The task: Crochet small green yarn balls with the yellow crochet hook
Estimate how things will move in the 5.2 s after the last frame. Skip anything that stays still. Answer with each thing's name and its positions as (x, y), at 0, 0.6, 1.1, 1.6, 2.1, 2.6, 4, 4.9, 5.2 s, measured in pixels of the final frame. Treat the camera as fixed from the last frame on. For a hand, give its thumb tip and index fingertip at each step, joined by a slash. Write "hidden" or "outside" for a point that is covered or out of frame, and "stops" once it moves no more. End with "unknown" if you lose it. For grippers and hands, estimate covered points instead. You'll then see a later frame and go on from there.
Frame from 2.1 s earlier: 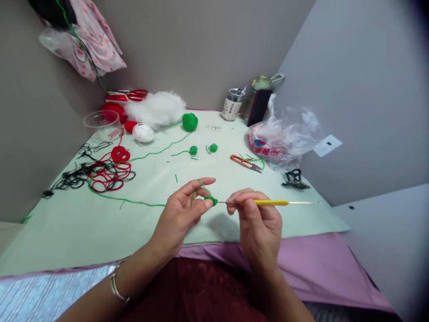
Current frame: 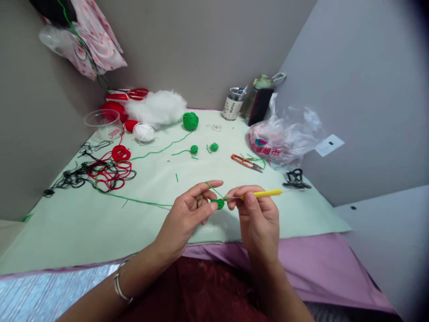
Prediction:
yellow crochet hook: (265, 193) (272, 233) (277, 217) (279, 214) (259, 226) (264, 195) (243, 233) (270, 207) (239, 242)
small green crochet piece with trailing yarn: (219, 204) (212, 203) (213, 204) (214, 200) (218, 204) (215, 202) (211, 199) (210, 203) (218, 202)
right hand: (246, 192)/(234, 196) (235, 214)/(224, 212) (241, 206)/(231, 207) (242, 204)/(231, 201) (229, 206)/(220, 201) (242, 194)/(231, 196) (223, 206)/(215, 200) (239, 201)/(227, 200) (223, 210)/(214, 204)

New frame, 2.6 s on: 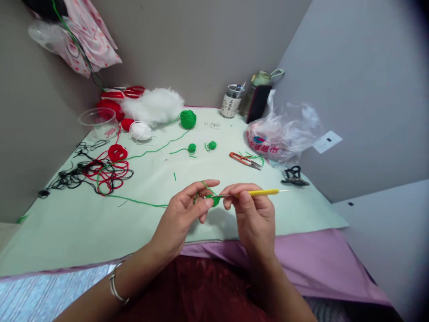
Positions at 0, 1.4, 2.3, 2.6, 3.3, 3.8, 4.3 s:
yellow crochet hook: (263, 192) (242, 231) (269, 204) (238, 240) (276, 205) (266, 192) (277, 204)
right hand: (240, 191)/(229, 194) (222, 204)/(213, 198) (238, 198)/(226, 198) (222, 208)/(212, 202) (239, 196)/(230, 193) (243, 191)/(230, 194) (240, 197)/(228, 196)

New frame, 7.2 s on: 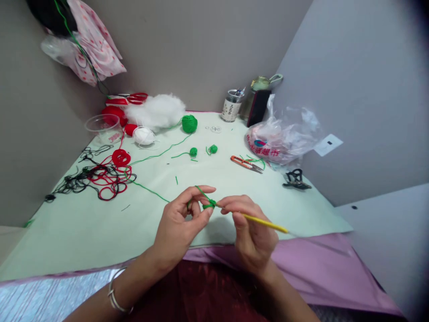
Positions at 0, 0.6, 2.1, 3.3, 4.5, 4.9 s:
yellow crochet hook: (269, 224) (269, 195) (232, 250) (259, 201) (234, 249) (260, 208)
left hand: (214, 206)/(214, 191) (218, 202)/(217, 189) (220, 205)/(216, 183) (223, 206)/(221, 187) (220, 204)/(214, 184) (221, 203)/(219, 187)
right hand: (234, 211)/(222, 211) (247, 193)/(234, 198) (219, 214)/(208, 210) (233, 197)/(225, 197) (219, 214)/(207, 208) (230, 202)/(222, 202)

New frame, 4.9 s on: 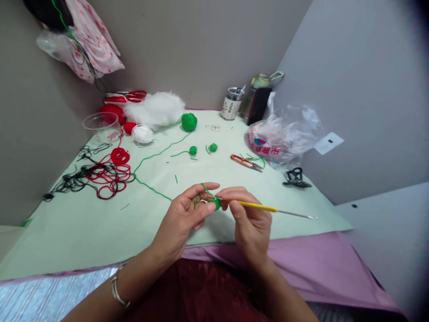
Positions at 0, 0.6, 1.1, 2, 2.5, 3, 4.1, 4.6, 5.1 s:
yellow crochet hook: (261, 207) (262, 202) (277, 201) (264, 213) (276, 202) (267, 203) hidden (278, 201) (267, 200)
small green crochet piece with trailing yarn: (216, 204) (218, 205) (215, 203) (210, 210) (201, 202) (201, 203) (245, 223) (215, 218) (202, 222)
left hand: (222, 201)/(220, 185) (222, 202)/(221, 184) (221, 198)/(219, 196) (216, 206)/(217, 197) (205, 198)/(205, 194) (208, 201)/(202, 200) (255, 222)/(239, 213) (217, 219)/(215, 197) (205, 223)/(208, 190)
right hand: (231, 200)/(222, 200) (235, 197)/(227, 198) (251, 197)/(240, 199) (229, 201)/(218, 201) (243, 195)/(231, 195) (233, 198)/(221, 200) unknown

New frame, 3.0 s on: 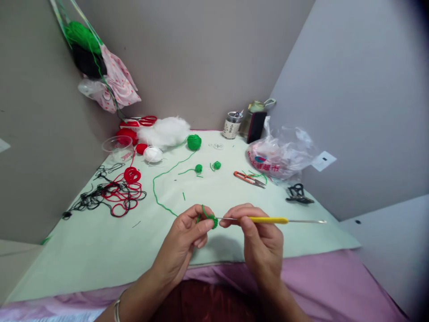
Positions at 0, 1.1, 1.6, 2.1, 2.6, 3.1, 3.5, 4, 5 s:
yellow crochet hook: (269, 220) hidden (278, 219) (269, 217) (260, 216) (258, 210) (257, 217) (249, 210) (259, 213)
small green crochet piece with trailing yarn: (212, 221) (252, 239) (227, 234) (216, 238) (208, 225) (215, 228) (222, 227) (217, 220) (239, 228)
left hand: (219, 219)/(213, 218) (261, 237)/(246, 229) (230, 234)/(225, 215) (220, 238)/(219, 209) (211, 222)/(212, 206) (218, 220)/(219, 205) (227, 223)/(221, 203) (223, 217)/(212, 195) (186, 193)/(183, 193)

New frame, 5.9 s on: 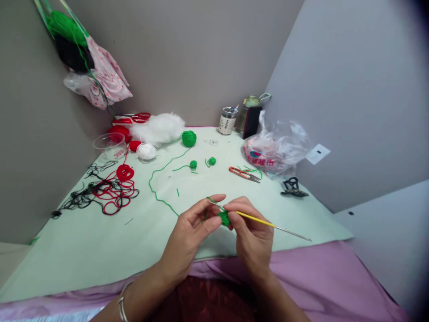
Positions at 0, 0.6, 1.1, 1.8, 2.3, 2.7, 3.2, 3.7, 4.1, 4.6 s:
yellow crochet hook: (257, 220) (259, 209) (270, 213) (257, 216) (259, 209) (257, 207) (256, 204) (259, 210) (264, 209) (262, 212)
small green crochet piece with trailing yarn: (225, 218) (217, 214) (214, 215) (217, 215) (217, 214) (218, 214) (218, 217) (217, 216) (212, 216) (217, 216)
left hand: (223, 215)/(224, 197) (223, 214)/(223, 197) (219, 214)/(220, 200) (222, 213)/(219, 192) (219, 209)/(219, 190) (221, 209)/(218, 189) (221, 213)/(221, 192) (221, 213)/(218, 194) (218, 213)/(215, 195) (220, 212)/(218, 191)
right hand: (228, 209)/(224, 208) (236, 204)/(229, 204) (242, 210)/(231, 214) (231, 211)/(223, 214) (236, 206)/(227, 208) (234, 205)/(226, 208) (237, 204)/(230, 209) (235, 206)/(226, 209) (238, 208)/(227, 212) (238, 208)/(228, 212)

